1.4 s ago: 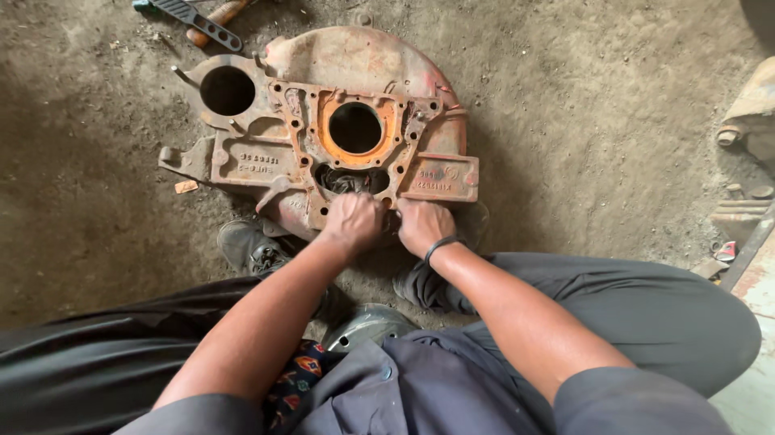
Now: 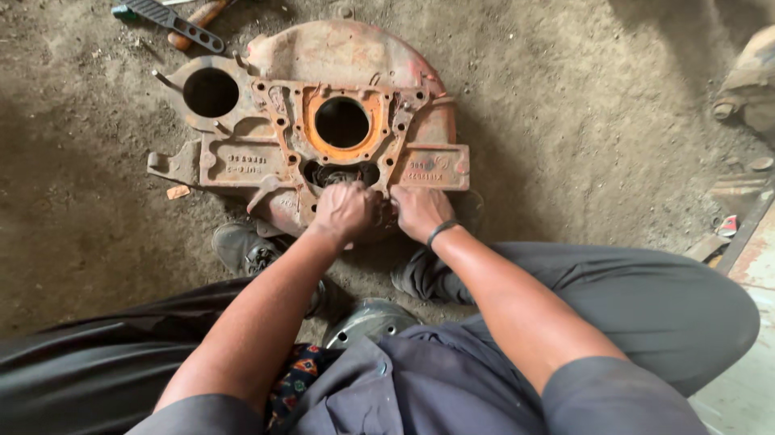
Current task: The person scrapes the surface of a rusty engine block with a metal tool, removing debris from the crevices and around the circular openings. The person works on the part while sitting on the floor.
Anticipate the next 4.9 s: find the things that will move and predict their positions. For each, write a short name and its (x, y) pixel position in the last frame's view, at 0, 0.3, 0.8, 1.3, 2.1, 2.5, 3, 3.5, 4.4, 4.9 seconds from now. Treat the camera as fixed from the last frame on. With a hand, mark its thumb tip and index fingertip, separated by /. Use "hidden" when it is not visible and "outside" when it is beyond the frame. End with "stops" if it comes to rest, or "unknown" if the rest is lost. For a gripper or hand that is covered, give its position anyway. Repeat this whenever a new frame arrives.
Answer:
small metal scraper: (386, 208) (383, 204) (382, 215) (377, 215) (378, 218) (375, 216) (375, 220) (371, 219) stops
left hand: (372, 206)/(365, 209) (371, 199)/(364, 203) (368, 206)/(366, 212) (361, 212)/(358, 218) (362, 212)/(360, 218) (361, 211)/(358, 219) (359, 210)/(355, 214) (357, 221)/(353, 226) (351, 214)/(350, 221) (350, 212)/(347, 218)
right hand: (399, 201)/(399, 201) (398, 197)/(394, 195) (399, 211)/(392, 209) (393, 211)/(388, 206) (395, 213)/(393, 210) (390, 207)/(388, 205) (391, 214)/(388, 211) (387, 216)/(386, 216) stops

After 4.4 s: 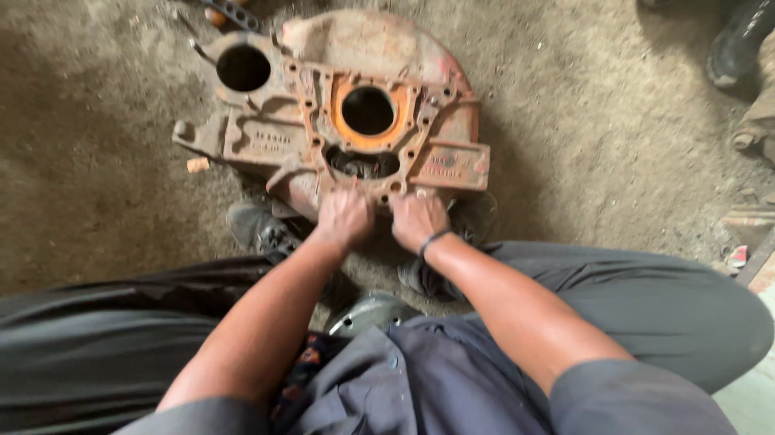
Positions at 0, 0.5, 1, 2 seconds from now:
small metal scraper: (384, 213) (383, 214) (389, 201) (403, 201)
left hand: (367, 210)/(365, 217) (367, 208)/(363, 214) (375, 193)/(370, 201) (388, 192)/(383, 199)
right hand: (401, 210)/(398, 207) (399, 210)/(398, 211) (404, 193)/(406, 192) (418, 196)/(417, 197)

